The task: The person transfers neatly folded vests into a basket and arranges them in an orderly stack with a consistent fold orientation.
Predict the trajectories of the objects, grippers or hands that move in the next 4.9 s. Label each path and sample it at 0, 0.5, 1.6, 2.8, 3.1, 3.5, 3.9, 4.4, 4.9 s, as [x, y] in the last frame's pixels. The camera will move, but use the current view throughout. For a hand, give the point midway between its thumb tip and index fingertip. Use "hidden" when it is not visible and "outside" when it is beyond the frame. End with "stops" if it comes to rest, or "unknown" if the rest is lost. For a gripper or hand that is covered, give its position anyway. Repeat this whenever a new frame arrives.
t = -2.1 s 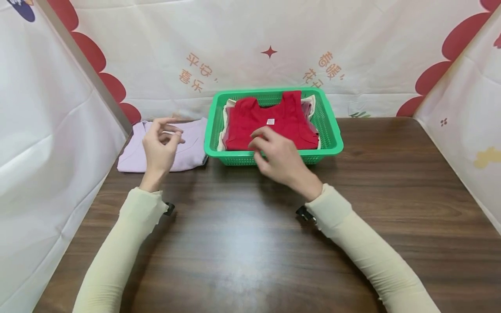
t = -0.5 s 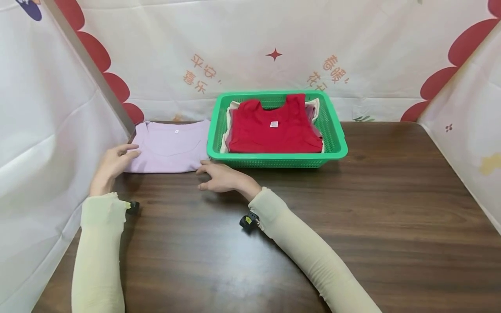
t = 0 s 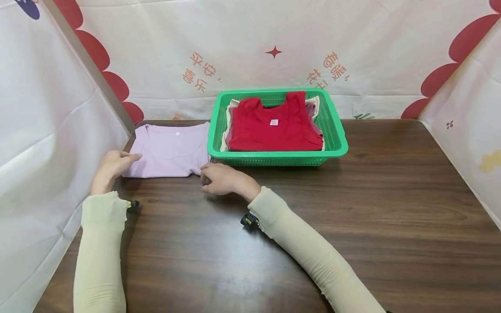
folded lavender vest: [169, 152] [171, 159] [171, 166] [168, 171] [167, 174] [167, 176] [165, 176] [163, 178] [159, 174]
left hand: [144, 157] [140, 155] [146, 163] [148, 162] [149, 164] [151, 166] [152, 165] [148, 165] [145, 162]
right hand: [210, 186] [211, 183] [214, 183] [205, 170] [206, 172] [204, 171] [201, 174] [202, 176] [198, 170]

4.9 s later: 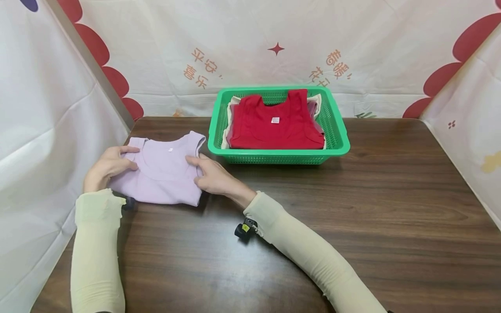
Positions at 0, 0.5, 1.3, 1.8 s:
folded lavender vest: [159, 171] [163, 158] [199, 139] [229, 128]
left hand: [145, 160] [149, 148] [171, 132] [194, 123]
right hand: [199, 168] [203, 154] [242, 130] [278, 115]

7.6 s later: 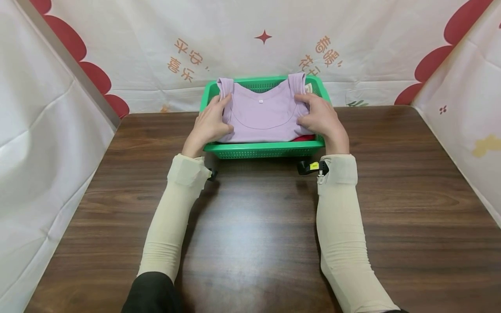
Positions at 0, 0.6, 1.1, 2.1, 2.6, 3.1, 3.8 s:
left hand: [238, 110] [239, 110] [241, 109] [235, 106] [242, 113] [242, 115] [242, 119]
right hand: [306, 107] [304, 108] [304, 105] [308, 102] [307, 95] [303, 111] [304, 125]

